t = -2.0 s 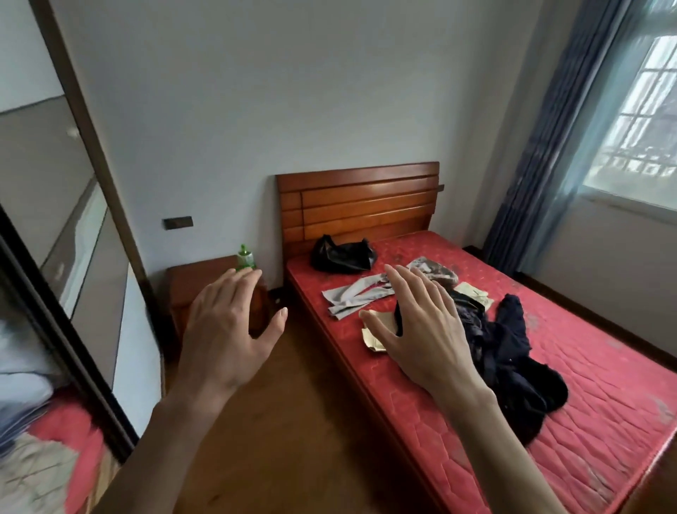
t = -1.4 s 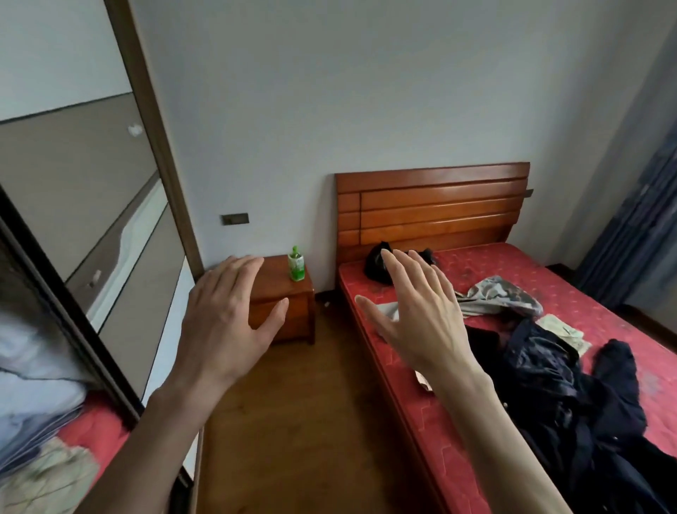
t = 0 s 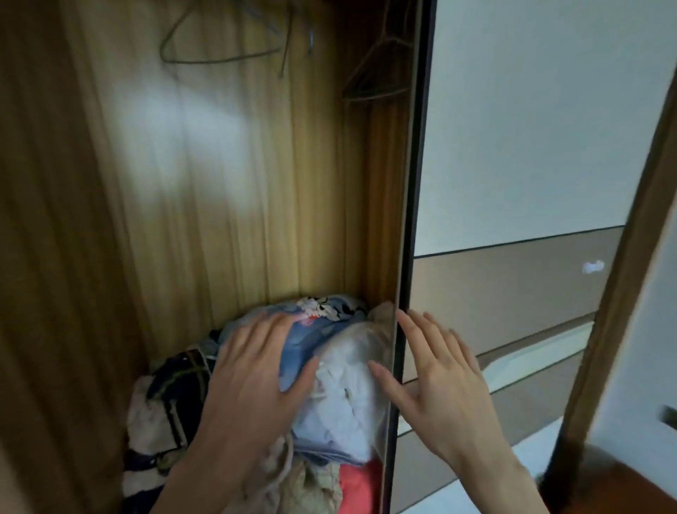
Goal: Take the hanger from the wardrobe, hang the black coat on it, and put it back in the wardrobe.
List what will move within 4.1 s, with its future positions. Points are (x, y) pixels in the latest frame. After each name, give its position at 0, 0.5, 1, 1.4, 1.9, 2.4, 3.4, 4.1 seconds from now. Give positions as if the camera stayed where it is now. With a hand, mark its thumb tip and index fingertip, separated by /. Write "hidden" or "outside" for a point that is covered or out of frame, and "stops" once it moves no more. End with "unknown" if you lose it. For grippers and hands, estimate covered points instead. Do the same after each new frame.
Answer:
blue wire hanger: (220, 32) (220, 32) (220, 32) (218, 21) outside (207, 71) (312, 206) (630, 322)
left hand: (312, 358)/(292, 323) (251, 283)/(230, 259) (226, 146)/(196, 114) (209, 80)/(183, 47) (180, 33)/(156, 7) (164, 56)/(162, 35) (297, 158)/(287, 171) (578, 287)/(559, 305)
right hand: (375, 361)/(395, 315) (283, 271)/(302, 252) (263, 83)/(276, 47) outside outside/(245, 6) (264, 76)/(262, 91) (329, 170)/(333, 192) outside

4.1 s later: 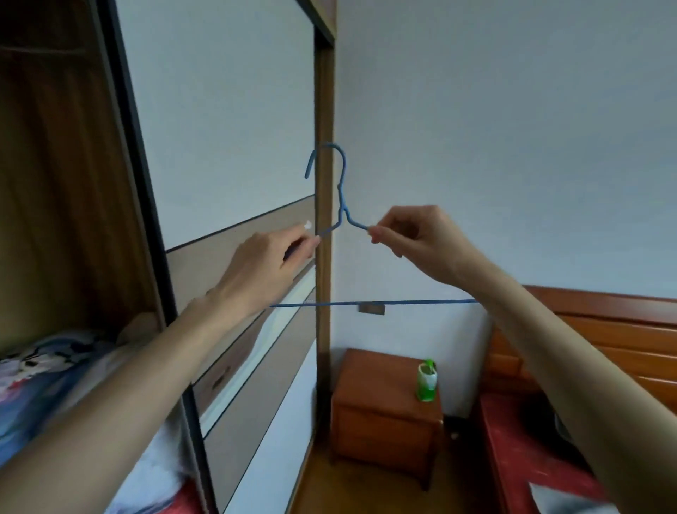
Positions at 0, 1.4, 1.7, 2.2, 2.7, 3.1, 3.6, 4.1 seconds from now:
blue wire hanger: (344, 254) outside outside hidden hidden hidden hidden hidden
left hand: (314, 240)/(307, 257) outside outside outside unknown
right hand: (372, 230)/(377, 244) outside outside unknown

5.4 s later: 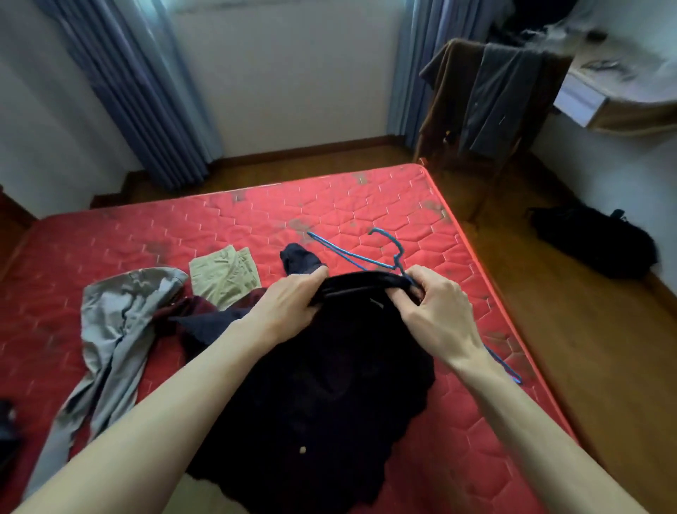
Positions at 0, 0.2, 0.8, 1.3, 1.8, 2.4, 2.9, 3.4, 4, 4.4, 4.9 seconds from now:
blue wire hanger: (391, 276) (411, 222) (411, 204) (419, 172) (449, 72) (392, 65) (445, 214) (492, 169) (431, 225) (351, 262) (348, 256)
black coat: (323, 382) (328, 373) (326, 374) (346, 330) (304, 264) (321, 271) (294, 363) (288, 381) (301, 379) (295, 391) (293, 390)
left hand: (316, 305)/(318, 286) (288, 271)/(285, 257) (275, 184)/(277, 194) (223, 17)/(229, 54) (75, 36)/(87, 98) (128, 113)/(142, 113) (200, 174)/(218, 171) (196, 156)/(210, 169) (216, 153)/(211, 199) (281, 223)/(270, 237) (247, 185)/(226, 207)
right hand: (390, 285)/(408, 299) (410, 246)/(429, 260) (398, 238)/(422, 255) (429, 232)/(415, 197) (468, 109)/(445, 97) (457, 146)/(443, 143) (435, 206)/(478, 225) (475, 102)/(515, 167) (400, 149)/(464, 194) (334, 193)/(352, 234) (319, 168)/(357, 229)

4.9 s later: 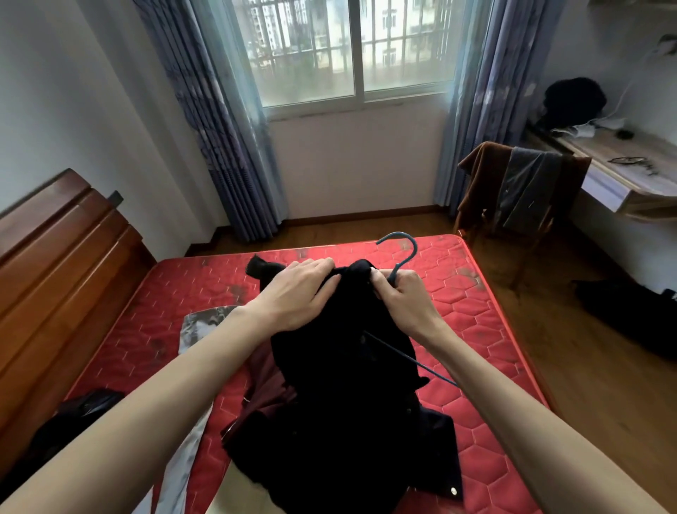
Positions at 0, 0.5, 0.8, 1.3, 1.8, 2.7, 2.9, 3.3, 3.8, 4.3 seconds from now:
blue wire hanger: (381, 313) (364, 313) (356, 302) (308, 296) (285, 284) (285, 248) (304, 249) (316, 248) (339, 250) (356, 244)
black coat: (344, 392) (337, 393) (328, 390) (319, 384) (304, 374) (303, 356) (310, 348) (325, 348) (350, 356) (355, 338)
left hand: (339, 278)/(326, 284) (305, 262)/(290, 286) (295, 247)/(280, 276) (243, 261)/(228, 303) (240, 284)/(206, 306) (245, 252)/(217, 285) (262, 249)/(234, 277) (279, 254)/(251, 270) (321, 238)/(310, 222) (336, 237)/(325, 252)
right hand: (370, 270)/(386, 300) (393, 297)/(388, 293) (352, 352)/(347, 331) (397, 296)/(395, 296) (409, 277)/(394, 266) (372, 253)/(360, 230) (365, 251)/(373, 229) (350, 234)/(343, 226) (374, 236)/(365, 230) (414, 229)/(404, 208)

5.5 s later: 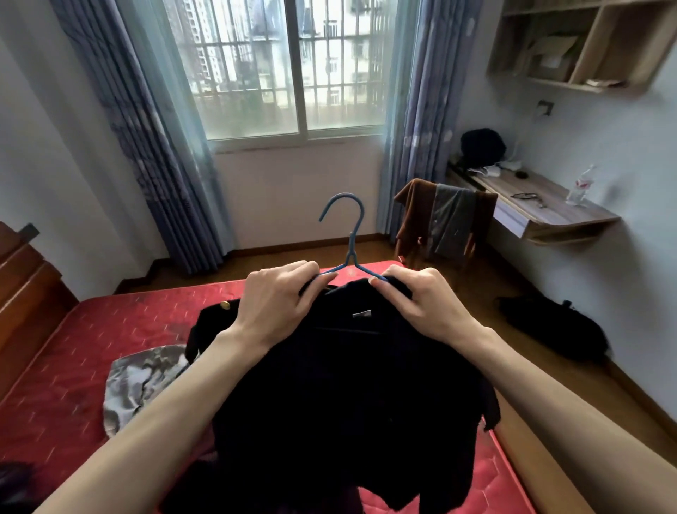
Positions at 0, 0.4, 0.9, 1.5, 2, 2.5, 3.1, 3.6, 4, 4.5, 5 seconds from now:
blue wire hanger: (350, 291) (405, 300) (629, 415) hidden hidden hidden hidden hidden hidden hidden hidden
black coat: (349, 392) (379, 404) outside hidden hidden hidden hidden hidden hidden hidden hidden
left hand: (329, 270)/(308, 287) (374, 276)/(359, 289) (624, 391)/(577, 381) unknown
right hand: (374, 279)/(376, 286) (449, 301)/(464, 286) outside unknown

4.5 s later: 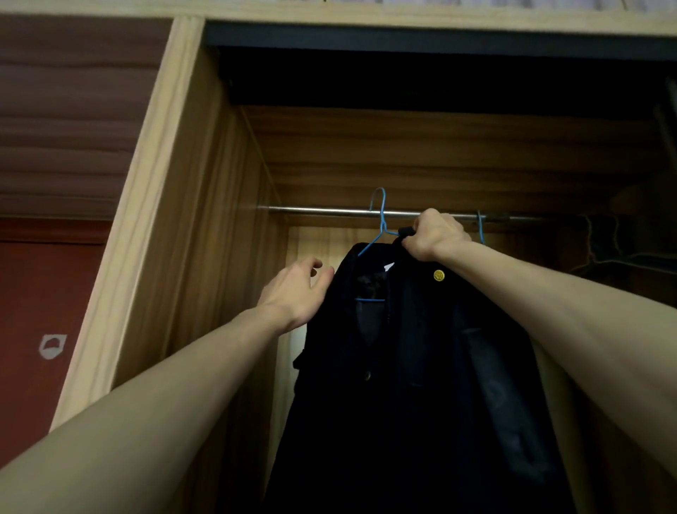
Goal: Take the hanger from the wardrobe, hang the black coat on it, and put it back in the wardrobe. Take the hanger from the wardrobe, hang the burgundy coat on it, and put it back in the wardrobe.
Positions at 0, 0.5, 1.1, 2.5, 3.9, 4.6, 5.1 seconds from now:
blue wire hanger: (378, 254) (363, 244) (362, 256) (312, 364) hidden hidden hidden
black coat: (413, 387) (391, 359) (396, 382) outside hidden hidden hidden
left hand: (331, 264)/(323, 264) (334, 260)/(328, 258) (345, 267)/(341, 269) outside unknown
right hand: (400, 240)/(413, 240) (381, 235)/(390, 228) (374, 254)/(384, 250) outside unknown

